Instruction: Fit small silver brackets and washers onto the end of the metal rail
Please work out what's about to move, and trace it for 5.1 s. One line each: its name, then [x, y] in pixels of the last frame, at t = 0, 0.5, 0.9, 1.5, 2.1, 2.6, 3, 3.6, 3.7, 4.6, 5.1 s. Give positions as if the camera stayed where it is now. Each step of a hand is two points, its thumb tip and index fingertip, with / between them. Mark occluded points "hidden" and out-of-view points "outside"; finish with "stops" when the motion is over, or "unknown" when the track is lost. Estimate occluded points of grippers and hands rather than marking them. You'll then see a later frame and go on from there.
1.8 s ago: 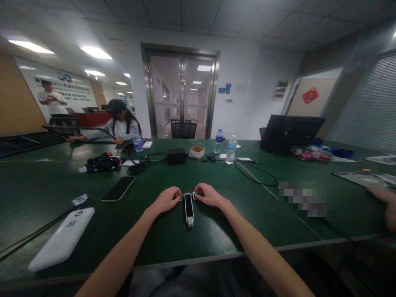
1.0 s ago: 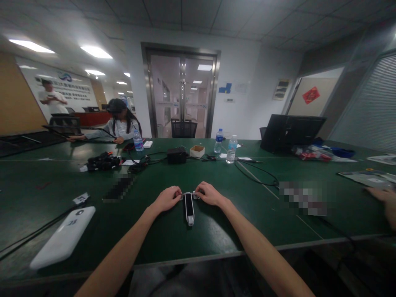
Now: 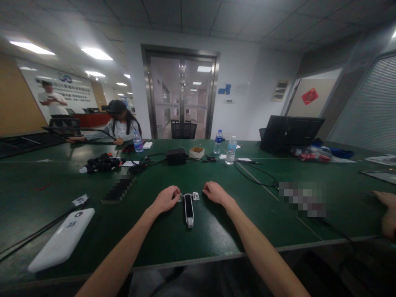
left hand: [178, 195]/[180, 195] [187, 196]/[187, 194] [186, 195]/[186, 194] [180, 197]/[179, 197] stops
right hand: [204, 190]/[205, 191] [188, 192]/[188, 197] [188, 192]/[188, 196] [195, 192]/[194, 194] stops

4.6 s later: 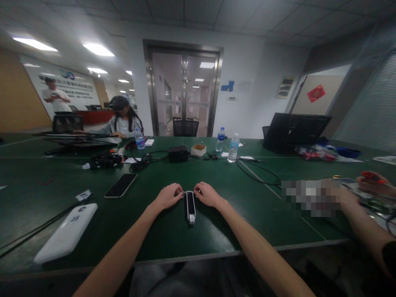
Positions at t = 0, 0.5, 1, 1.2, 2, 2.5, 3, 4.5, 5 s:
small silver bracket: hidden hidden hidden hidden hidden hidden hidden [198, 183] [217, 170]
right hand: [195, 191]/[194, 192] [195, 193]/[194, 193] [195, 194]/[194, 193] [195, 194]/[195, 193] [198, 194]/[197, 192] [197, 194]/[196, 193] [188, 200]/[189, 198] [208, 185]/[200, 180] [222, 174]/[219, 170]

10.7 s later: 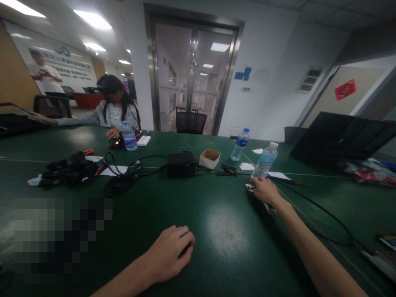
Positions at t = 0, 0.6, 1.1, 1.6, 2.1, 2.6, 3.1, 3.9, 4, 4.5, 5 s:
right hand: [256, 189]/[250, 184] [259, 187]/[259, 182] [255, 190]/[261, 189] [253, 190]/[261, 189] [254, 190]/[261, 189] [255, 191]/[262, 187] [255, 191]/[263, 186] [262, 188]/[264, 193] [260, 189]/[265, 195] [251, 190]/[261, 194] [253, 192]/[261, 192]

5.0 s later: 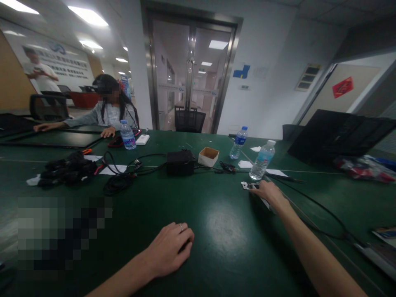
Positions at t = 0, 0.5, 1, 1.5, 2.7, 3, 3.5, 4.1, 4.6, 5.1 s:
silver and black metal rail: [263, 197] [264, 197] [264, 198] [263, 197] [264, 197] [260, 196] [256, 196] [259, 190] [257, 190] [256, 192]
small silver bracket: [244, 186] [244, 186] [244, 186] [244, 186] [246, 186] [240, 186] [233, 186] stops
right hand: [252, 190]/[259, 189] [252, 190]/[260, 188] [254, 191]/[261, 188] [259, 197]/[264, 190] [262, 198]/[269, 200] [257, 198]/[262, 200] [254, 198]/[259, 200] [259, 196]/[262, 191] [257, 197]/[260, 191] [256, 198]/[260, 193]

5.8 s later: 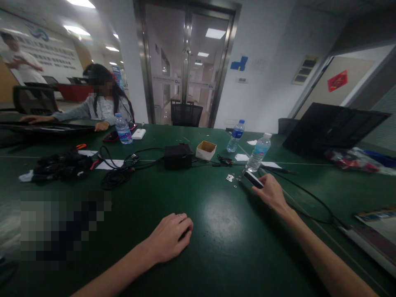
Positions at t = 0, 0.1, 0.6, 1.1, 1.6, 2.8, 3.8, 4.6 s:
silver and black metal rail: [255, 180] [255, 181] [255, 181] [254, 186] [258, 185] [211, 269] [193, 270] [192, 273]
left hand: [188, 232]/[191, 234] [188, 232]/[191, 233] [188, 232]/[191, 234] [188, 232]/[190, 234] [188, 232]/[191, 233] [190, 237]/[205, 235] [191, 241]/[205, 239] [192, 240]/[204, 239]
right hand: [254, 186]/[260, 182] [254, 187]/[260, 183] [255, 187]/[260, 183] [254, 186]/[256, 187] [260, 184]/[260, 187] [250, 203]/[259, 193] [214, 204]/[210, 192] [217, 189]/[215, 180]

